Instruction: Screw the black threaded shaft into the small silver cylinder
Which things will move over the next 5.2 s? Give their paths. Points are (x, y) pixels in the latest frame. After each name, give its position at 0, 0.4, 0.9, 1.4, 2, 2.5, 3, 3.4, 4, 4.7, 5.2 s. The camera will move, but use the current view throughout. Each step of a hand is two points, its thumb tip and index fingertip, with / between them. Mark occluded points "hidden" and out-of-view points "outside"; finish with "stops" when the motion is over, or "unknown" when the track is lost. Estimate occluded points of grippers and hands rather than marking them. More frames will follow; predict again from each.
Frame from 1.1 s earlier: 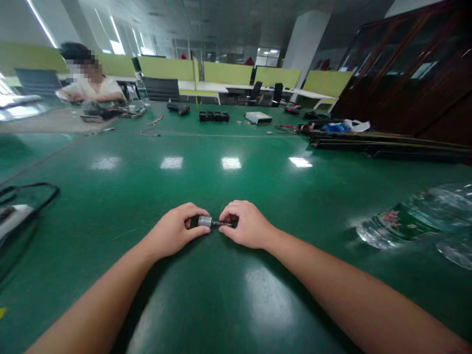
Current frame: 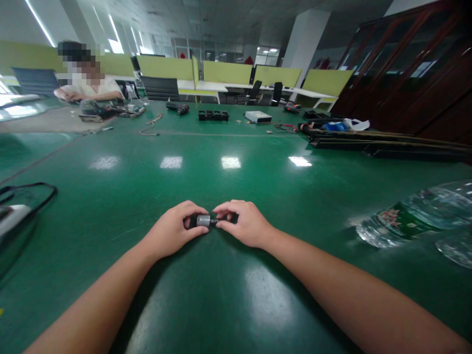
black threaded shaft: (226, 219) (225, 223) (225, 222) (225, 222) (226, 222) (228, 221) (236, 211) (231, 214) (225, 217) (225, 222) (225, 223)
left hand: (208, 229)/(209, 217) (207, 230)/(209, 218) (208, 228)/(208, 220) (209, 226)/(209, 219) (209, 225)/(209, 218) (207, 225)/(208, 216) (205, 219)/(205, 212) (205, 221)/(205, 213) (208, 224)/(208, 217) (210, 231)/(209, 221) (210, 229)/(209, 221)
right hand: (218, 225)/(212, 214) (220, 229)/(211, 216) (218, 228)/(212, 223) (222, 227)/(215, 224) (221, 229)/(219, 224) (221, 226)/(221, 223) (229, 216)/(229, 214) (223, 219)/(221, 215) (221, 221)/(216, 217) (217, 229)/(214, 224) (219, 229)/(215, 225)

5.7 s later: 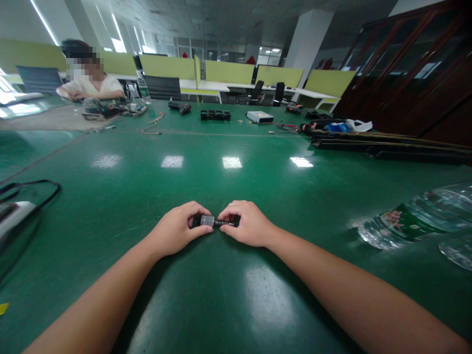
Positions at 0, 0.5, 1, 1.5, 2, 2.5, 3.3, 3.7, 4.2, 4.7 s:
black threaded shaft: (227, 222) (227, 222) (231, 217) (237, 211) (235, 214) (232, 215) (226, 219) stops
right hand: (223, 227)/(218, 224) (222, 228)/(219, 223) (226, 221)/(224, 219) (234, 214)/(231, 212) (230, 217)/(226, 214) (230, 218)/(219, 211) (220, 225)/(214, 219) (219, 228)/(213, 222) stops

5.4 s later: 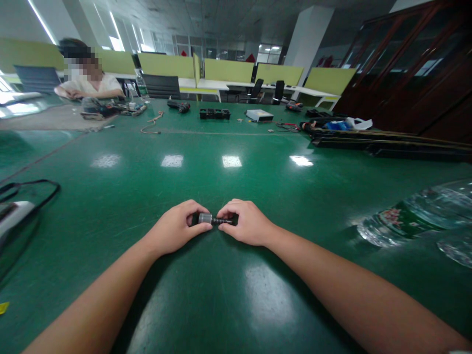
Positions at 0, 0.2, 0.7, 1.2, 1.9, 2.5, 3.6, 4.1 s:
black threaded shaft: (226, 221) (226, 221) (230, 217) (231, 215) (232, 214) (237, 206) (228, 216) (226, 217)
right hand: (222, 226)/(219, 222) (222, 226)/(219, 222) (223, 221)/(221, 218) (223, 219)/(222, 216) (224, 218)/(222, 216) (231, 209)/(228, 207) (223, 222)/(215, 212) (220, 221)/(215, 217)

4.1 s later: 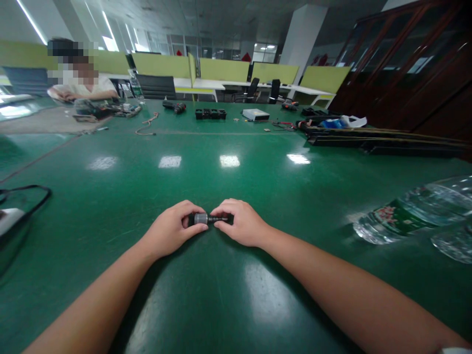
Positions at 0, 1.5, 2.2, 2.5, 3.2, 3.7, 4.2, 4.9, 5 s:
black threaded shaft: (222, 219) (223, 221) (232, 210) (231, 211) (223, 219) stops
right hand: (216, 223)/(211, 219) (217, 227)/(215, 222) (226, 214)/(224, 211) (225, 215)/(222, 212) (219, 224)/(210, 217) (216, 229)/(211, 223) stops

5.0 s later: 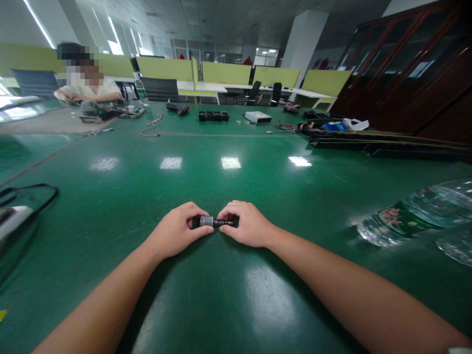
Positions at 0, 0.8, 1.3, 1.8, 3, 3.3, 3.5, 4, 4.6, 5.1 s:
black threaded shaft: (227, 222) (227, 222) (233, 213) (236, 210) (227, 220) (226, 221) stops
right hand: (222, 229)/(219, 224) (222, 227)/(221, 223) (228, 219)/(225, 216) (233, 213)/(226, 211) (223, 226)/(216, 218) (223, 226)/(217, 222) (222, 228)/(216, 224) (220, 231)/(216, 225) stops

